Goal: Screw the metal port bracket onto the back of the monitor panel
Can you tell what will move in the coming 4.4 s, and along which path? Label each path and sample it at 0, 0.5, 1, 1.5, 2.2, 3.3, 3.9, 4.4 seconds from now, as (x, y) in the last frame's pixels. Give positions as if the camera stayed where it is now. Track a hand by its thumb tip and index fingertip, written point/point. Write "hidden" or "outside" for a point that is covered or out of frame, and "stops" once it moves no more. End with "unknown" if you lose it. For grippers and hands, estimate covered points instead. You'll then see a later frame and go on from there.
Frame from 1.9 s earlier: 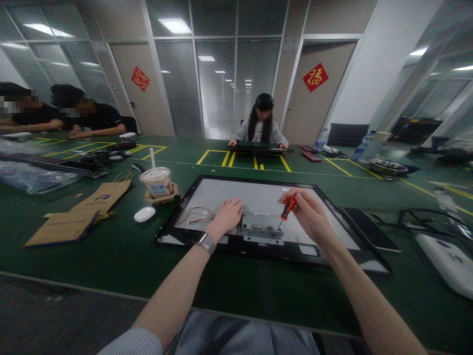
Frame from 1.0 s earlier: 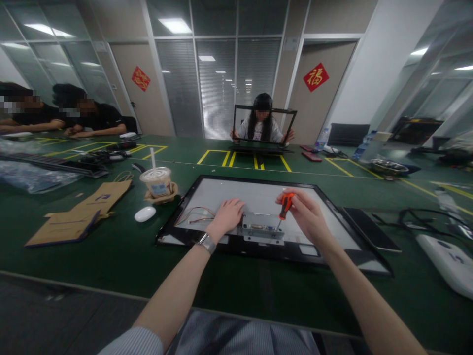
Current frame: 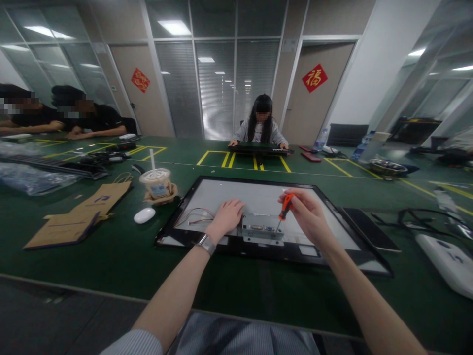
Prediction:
right hand: (292, 197)/(286, 194) (294, 196)/(286, 194) (289, 200)/(282, 193) (289, 199)/(282, 199) (290, 198)/(282, 192) (290, 198)/(284, 201) (287, 212)/(277, 195) (280, 206)/(279, 197)

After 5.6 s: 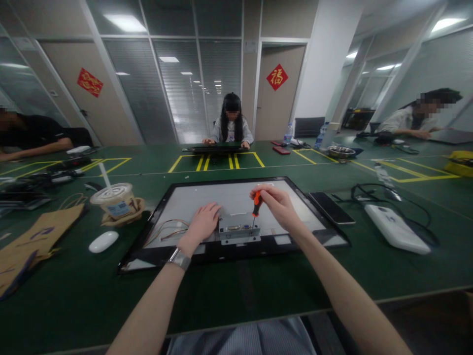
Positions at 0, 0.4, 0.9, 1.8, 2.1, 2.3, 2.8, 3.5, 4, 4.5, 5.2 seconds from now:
left hand: (217, 214)/(220, 207) (217, 214)/(220, 207) (217, 214)/(220, 207) (217, 213)/(220, 207) (217, 214)/(220, 207) (217, 213)/(220, 207) (217, 214)/(220, 207) (211, 199)/(215, 195) unknown

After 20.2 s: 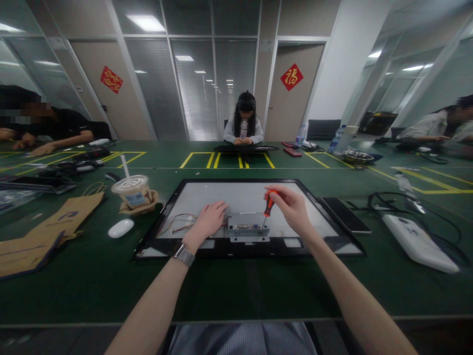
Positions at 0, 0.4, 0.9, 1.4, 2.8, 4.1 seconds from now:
right hand: (271, 194)/(265, 191) (276, 192)/(265, 188) (270, 196)/(264, 191) (275, 193)/(267, 191) (271, 205)/(271, 202) (276, 191)/(266, 189)

